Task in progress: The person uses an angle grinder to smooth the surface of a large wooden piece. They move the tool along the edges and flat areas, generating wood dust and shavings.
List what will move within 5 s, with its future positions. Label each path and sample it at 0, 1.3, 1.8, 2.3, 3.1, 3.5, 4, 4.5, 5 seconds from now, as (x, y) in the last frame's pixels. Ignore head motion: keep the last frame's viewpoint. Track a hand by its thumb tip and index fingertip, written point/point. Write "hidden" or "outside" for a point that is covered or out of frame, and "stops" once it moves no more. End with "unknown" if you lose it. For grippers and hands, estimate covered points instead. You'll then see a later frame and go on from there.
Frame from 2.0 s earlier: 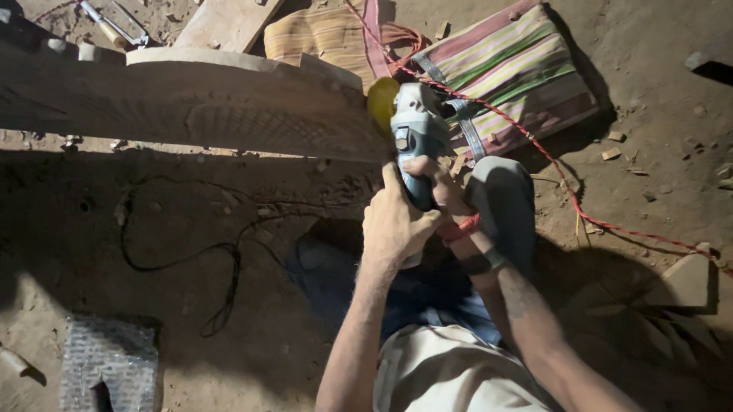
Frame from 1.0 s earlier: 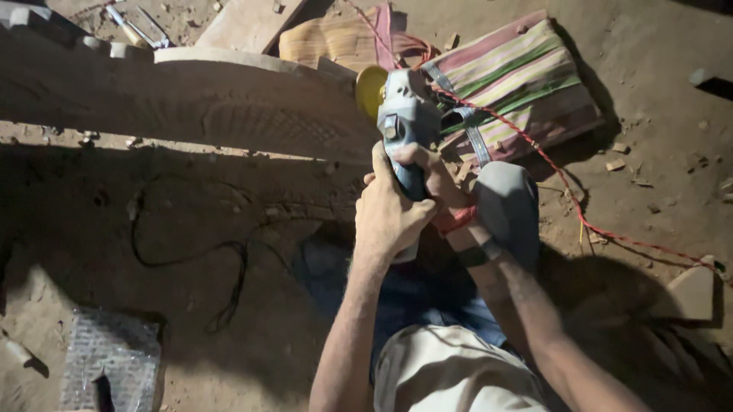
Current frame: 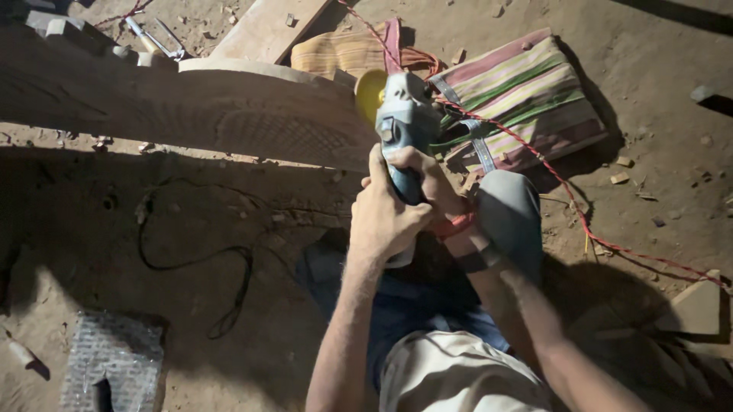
angle grinder with yellow disc: (403, 133) (417, 137) (440, 151) (480, 164) (454, 165) (452, 163) (453, 161) (455, 165) (466, 169)
left hand: (428, 208)/(379, 143) (442, 207)/(394, 155) (452, 220)/(417, 184) (488, 238)/(445, 179) (470, 230)/(441, 221) (468, 233)/(438, 222) (467, 229)/(440, 216) (466, 230)/(422, 186) (480, 234)/(436, 179)
right hand: (399, 159)/(382, 161) (407, 156)/(392, 159) (437, 168)/(427, 170) (476, 178)/(465, 174) (446, 180)/(438, 185) (443, 179)/(430, 182) (446, 174)/(426, 176) (455, 175)/(430, 179) (464, 184)/(447, 179)

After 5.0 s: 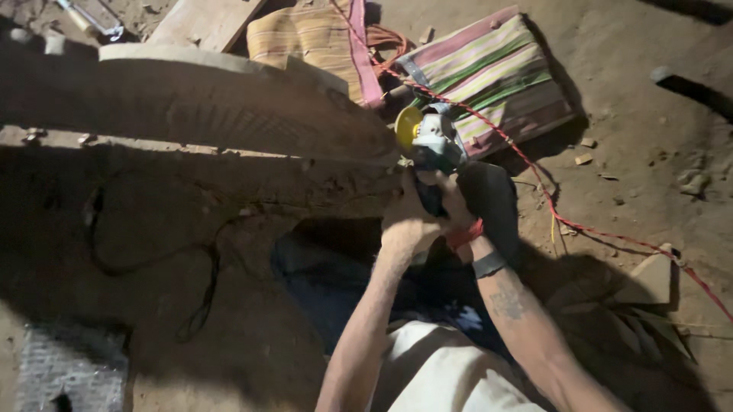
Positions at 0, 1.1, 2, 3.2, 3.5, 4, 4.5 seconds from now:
right hand: (432, 170)/(415, 164) (422, 182)/(411, 173) (426, 178)/(418, 171) (427, 192)/(419, 181) (430, 186)/(423, 176) (424, 185)/(419, 173) (424, 189)/(417, 171)

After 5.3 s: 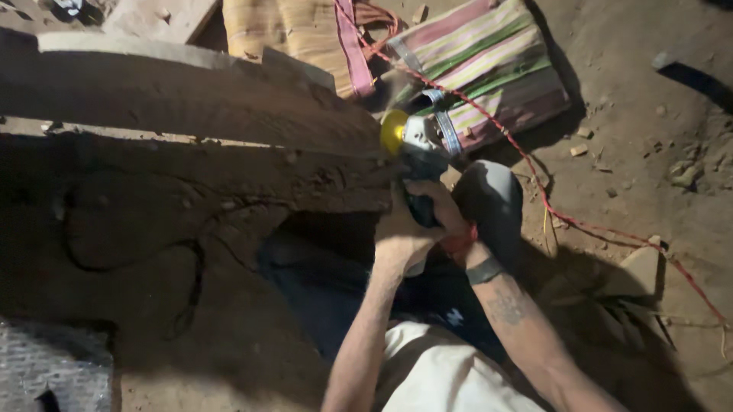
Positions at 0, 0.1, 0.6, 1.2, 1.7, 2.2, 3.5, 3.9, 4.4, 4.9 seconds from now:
angle grinder with yellow disc: (421, 159) (421, 160) (432, 165) (427, 147) (424, 141) (435, 137) (433, 133) (434, 129) (446, 123) (429, 134)
left hand: (443, 231)/(393, 177) (437, 231)/(390, 178) (438, 232)/(403, 183) (439, 231)/(410, 169) (435, 231)/(403, 167) (441, 226)/(408, 165) (448, 213)/(431, 215) (446, 215)/(434, 209) (448, 216)/(422, 174) (447, 211)/(427, 211)
right hand: (418, 189)/(406, 181) (415, 182)/(400, 180) (422, 201)/(418, 177) (435, 167)/(419, 169) (432, 167)/(414, 165) (454, 165)/(439, 156) (427, 166)/(417, 160) (431, 147)/(423, 150) (444, 143)/(435, 141) (422, 160)/(409, 155)

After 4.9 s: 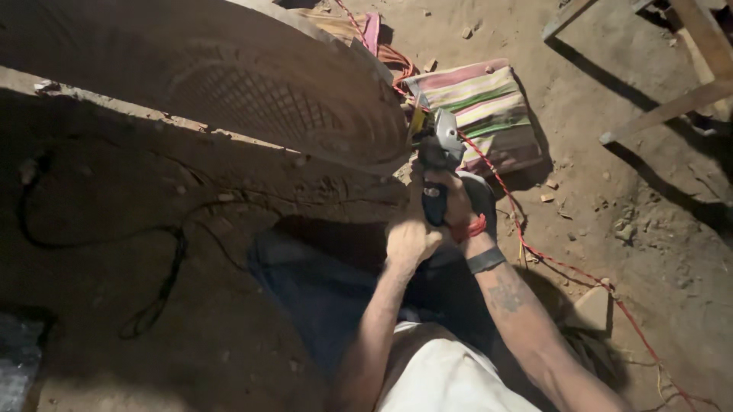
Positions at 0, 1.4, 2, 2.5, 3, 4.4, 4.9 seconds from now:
angle grinder with yellow disc: (439, 156) (435, 153) (436, 149) (435, 152) (433, 152) (433, 144) (436, 131)
left hand: (443, 229)/(425, 227) (438, 228)/(426, 226) (439, 229)/(430, 228) (440, 226)/(420, 210) (435, 230)/(431, 220) (443, 221)/(419, 211) (447, 211)/(440, 204)
right hand: (433, 175)/(420, 171) (435, 177)/(422, 167) (439, 159)/(421, 159) (437, 165)/(417, 163) (436, 176)/(420, 167) (432, 158)/(413, 155) (429, 151)/(418, 149)

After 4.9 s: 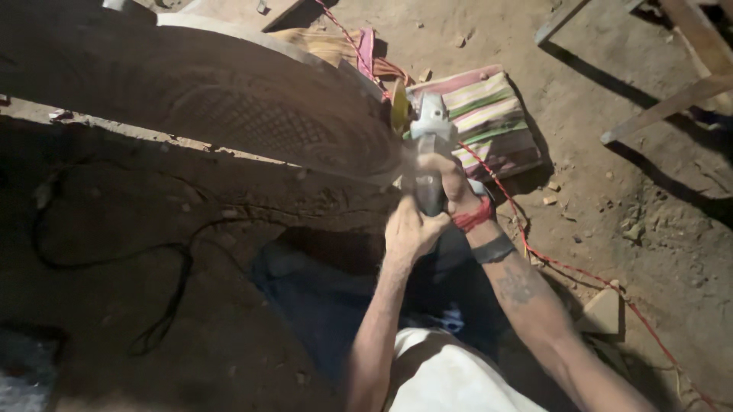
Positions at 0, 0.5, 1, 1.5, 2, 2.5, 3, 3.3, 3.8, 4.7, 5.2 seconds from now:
left hand: (446, 219)/(439, 212) (445, 219)/(411, 181) (443, 227)/(424, 222) (444, 225)/(419, 208) (442, 216)/(410, 179) (443, 220)/(423, 216) (444, 224)/(410, 186) (443, 222)/(418, 200) (434, 211)/(410, 196) (428, 194)/(405, 175) (433, 212)/(411, 209)
right hand: (426, 160)/(414, 159) (429, 160)/(415, 161) (421, 181)/(411, 176) (426, 165)/(413, 166) (419, 156)/(410, 154) (429, 162)/(414, 164) (428, 163)/(413, 166) (428, 163)/(413, 164) (410, 166)/(404, 163) (410, 162)/(391, 183) (416, 160)/(407, 163)

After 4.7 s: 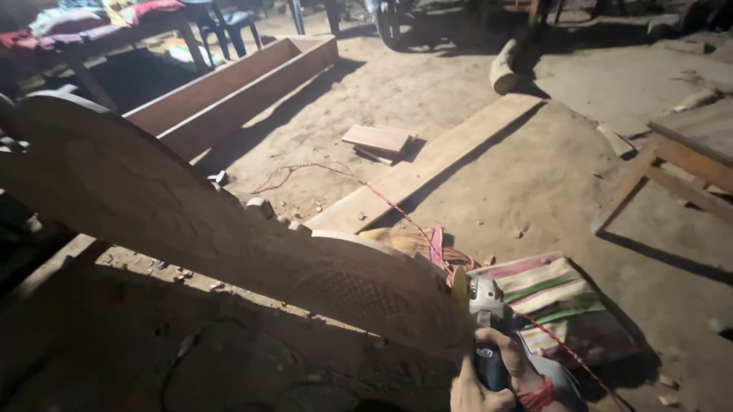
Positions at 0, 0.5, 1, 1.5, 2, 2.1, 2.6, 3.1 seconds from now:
angle grinder with yellow disc: (487, 317) (491, 322) (480, 297) (491, 318) (467, 285) (456, 274) (474, 292) (421, 305)
left hand: (503, 373)/(478, 351) (511, 394)/(488, 389) (502, 376)/(457, 310) (513, 393)/(478, 346) (494, 359)/(445, 301) (482, 354)/(435, 289) (503, 387)/(451, 308) (462, 402)/(418, 364)
right hand: (481, 338)/(465, 358) (487, 337)/(479, 340) (474, 318)/(470, 320) (488, 335)/(484, 335) (467, 304)/(462, 307) (452, 291)/(447, 295) (470, 305)/(454, 307) (417, 329)/(395, 324)

